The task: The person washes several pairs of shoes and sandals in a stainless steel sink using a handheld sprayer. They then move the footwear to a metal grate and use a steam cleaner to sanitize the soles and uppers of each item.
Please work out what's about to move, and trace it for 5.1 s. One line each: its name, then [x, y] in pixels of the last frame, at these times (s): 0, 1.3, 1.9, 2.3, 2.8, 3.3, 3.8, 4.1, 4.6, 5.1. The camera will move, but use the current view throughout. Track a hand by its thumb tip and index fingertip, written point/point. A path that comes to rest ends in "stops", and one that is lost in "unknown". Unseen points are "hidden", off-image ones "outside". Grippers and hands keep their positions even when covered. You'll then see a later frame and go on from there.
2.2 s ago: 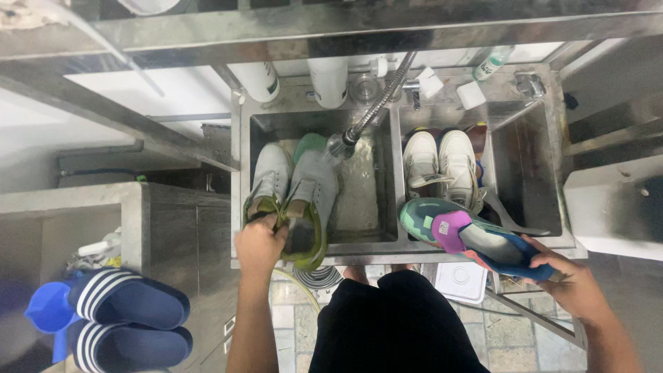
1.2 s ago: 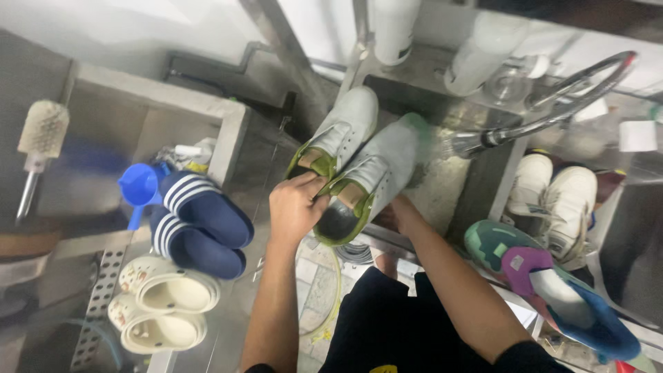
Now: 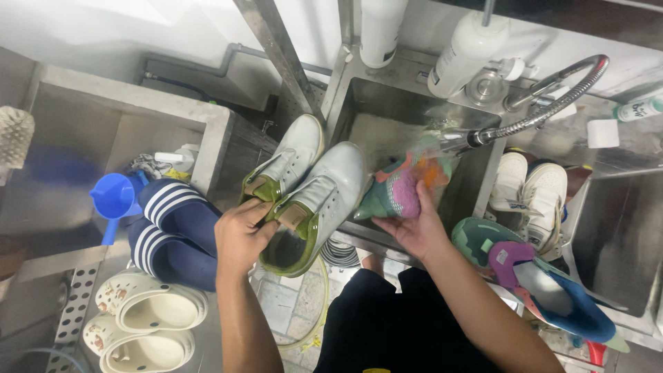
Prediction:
pair of grey-white sneakers with olive lining: [302, 192] [512, 170] [422, 144] [420, 134] [419, 133] [419, 137] [419, 138] [432, 134] [448, 120] [475, 89]
multicolored basketball shoe: [406, 186] [529, 202] [531, 190] [499, 189] [492, 183] [489, 178] [481, 174] [485, 176] [499, 180] [485, 182]
left hand: [275, 224]/[273, 205] [364, 186]/[368, 176] [370, 174]/[366, 176] [372, 176]/[367, 178] [374, 182]/[367, 184] [378, 179]/[374, 180] [370, 181]/[365, 183] [369, 171]/[371, 166] [364, 172]/[367, 168] [368, 146]/[369, 140]
right hand: [423, 181]/[392, 184] [490, 243]/[486, 219] [490, 239]/[484, 218] [465, 234]/[466, 218] [459, 226]/[463, 211] [460, 222]/[462, 209] [459, 215]/[458, 203] [471, 216]/[457, 207] [473, 227]/[465, 209] [462, 228]/[456, 212]

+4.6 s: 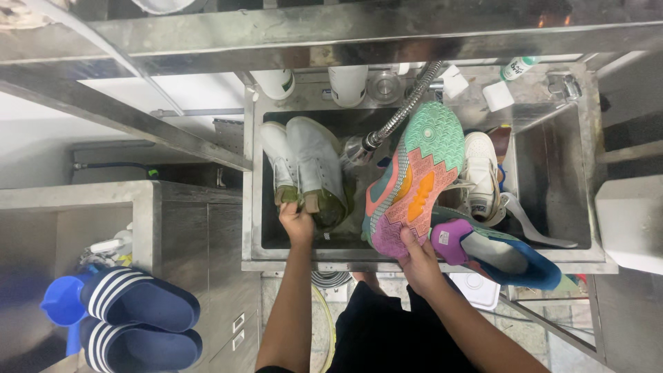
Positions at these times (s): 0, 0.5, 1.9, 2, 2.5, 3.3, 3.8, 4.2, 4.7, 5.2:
pair of grey-white sneakers with olive lining: [304, 171] [292, 147] [319, 171] [317, 155] stops
multicolored basketball shoe: [492, 252] [492, 252] [492, 252] [492, 252] [493, 239] [346, 211] stops
multicolored basketball shoe: [416, 181] [408, 184] [376, 173] [377, 173] [389, 171] [378, 150] stops
chrome faucet handle: hidden hidden [447, 78] [447, 78] [447, 78] [447, 78] [447, 78] [447, 78] [439, 100] [432, 87]
left hand: [305, 205]/[305, 201] [293, 184]/[291, 179] [331, 191]/[322, 187] [365, 198]/[350, 185] [381, 215]/[383, 197] [292, 195]/[293, 198] [325, 200]/[311, 176] [370, 198]/[353, 171] [329, 195]/[323, 182] [341, 206]/[338, 190]
right hand: [409, 232]/[401, 214] [403, 234]/[397, 218] [370, 204]/[382, 193] [368, 225]/[383, 198] [496, 273]/[499, 251] [381, 210]/[374, 169] [387, 219]/[381, 200] [440, 128]/[460, 89] [428, 116]/[437, 96] [453, 81]/[447, 97]

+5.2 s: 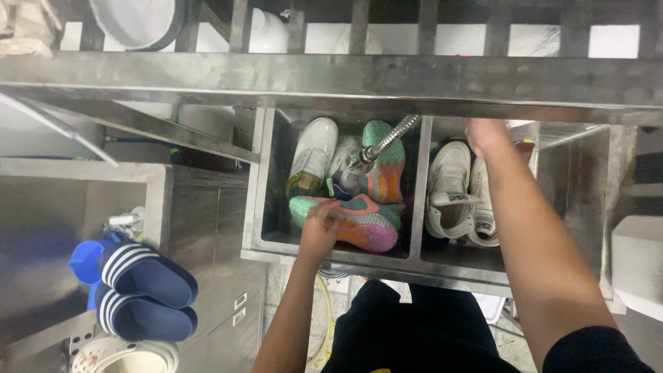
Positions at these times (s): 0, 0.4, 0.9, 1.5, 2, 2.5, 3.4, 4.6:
pair of white high-top sneakers: [462, 194] [462, 194] [462, 194] [462, 194] [462, 194] [482, 185] [395, 270] [269, 220]
left hand: [339, 219]/[338, 203] [343, 211]/[342, 196] [350, 71]/[331, 70] [403, 226]/[411, 224] [408, 239]/[411, 239] [500, 221]/[475, 217] [375, 333]/[365, 320] [281, 248]/[264, 245]
right hand: [471, 101]/[463, 116] [475, 225]/[478, 207] [496, 293]/[499, 275] [520, 297]/[522, 280] [523, 288]/[522, 274] [515, 225]/[516, 220] [449, 272]/[437, 257] [511, 231]/[518, 214]

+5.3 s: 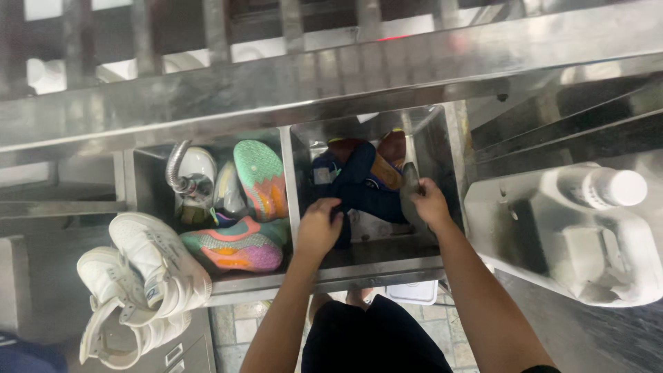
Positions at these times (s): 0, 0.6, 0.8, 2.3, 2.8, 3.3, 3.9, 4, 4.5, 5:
white insole: [411, 195] [404, 178] [384, 165] [423, 169] [427, 179] [438, 183] [478, 226] [503, 268] outside outside
bunch of colored insoles: [368, 176] [368, 176] [375, 176] [401, 185] [405, 194] [421, 192] [448, 238] [466, 264] outside outside
dark blue insole with green laces: [328, 192] [328, 192] [328, 192] [337, 170] [342, 195] [321, 185] [320, 194] [330, 196] [489, 339] outside
left hand: [339, 215]/[336, 203] [365, 215]/[367, 202] [346, 215]/[345, 208] [348, 190]/[337, 181] [342, 175]/[344, 181] [344, 177]/[319, 184] [328, 185]/[337, 183] [336, 195]/[344, 195] [516, 370]/[534, 367] outside
right hand: [411, 195]/[414, 184] [403, 178]/[413, 168] [390, 169]/[395, 162] [426, 184]/[421, 179] [426, 193]/[420, 184] [440, 197]/[437, 185] [465, 235]/[466, 222] [487, 271]/[488, 259] outside outside

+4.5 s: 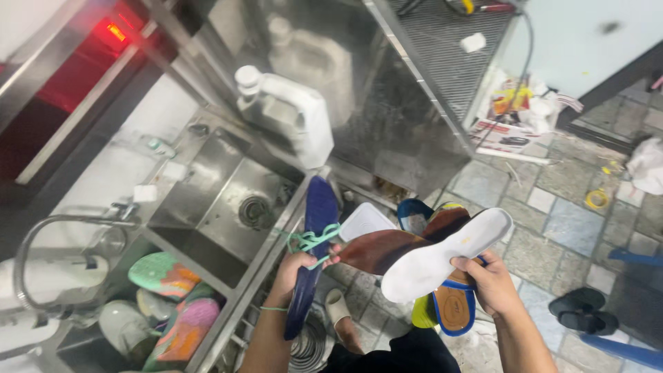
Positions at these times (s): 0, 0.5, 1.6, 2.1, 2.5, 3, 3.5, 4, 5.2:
white insole: [446, 255] [662, 181] [398, 29] [438, 17] [492, 41] [492, 41] [492, 41] [424, 86] [409, 17]
bunch of colored insoles: [425, 264] [604, 209] [381, 85] [421, 77] stops
dark blue insole with green laces: [312, 249] [500, 174] [347, 72] [350, 112] [350, 112] [350, 112] [350, 112] [375, 119] [349, 134]
mint green shoelace: hidden [404, 164] [391, 133] [375, 185] [385, 176] [459, 123] [416, 97] [375, 111] [339, 133]
left hand: [312, 257]/[332, 241] [515, 172]/[526, 157] [394, 52]/[361, 58] [351, 183]/[345, 187] [434, 175]/[426, 177] [522, 99]/[512, 92] [451, 90]/[437, 88] [399, 93]/[381, 80] [424, 42]/[409, 30]
right hand: [457, 262]/[454, 250] [649, 204]/[648, 196] [379, 78]/[378, 73] [394, 95]/[386, 84] [425, 122]/[407, 116] [462, 132]/[453, 142] [474, 58]/[462, 71] [420, 85]/[413, 82] outside

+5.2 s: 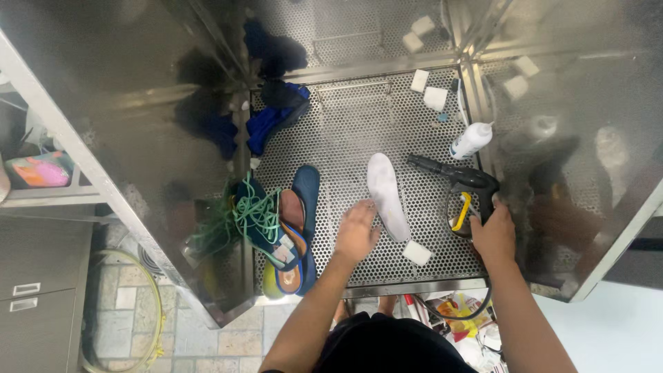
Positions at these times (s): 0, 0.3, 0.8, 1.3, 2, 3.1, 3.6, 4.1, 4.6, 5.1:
white insole: [387, 196] [359, 194] [297, 215] [297, 215] hidden hidden hidden hidden hidden hidden
left hand: [379, 228]/[376, 205] [380, 239]/[376, 217] [319, 347]/[321, 320] outside [49, 327]/[60, 317] outside outside outside outside outside
right hand: [473, 218]/[498, 199] [484, 226]/[506, 207] [338, 316]/[325, 312] outside [113, 297]/[119, 297] outside outside [64, 199]/[68, 206] [21, 189]/[20, 196] outside

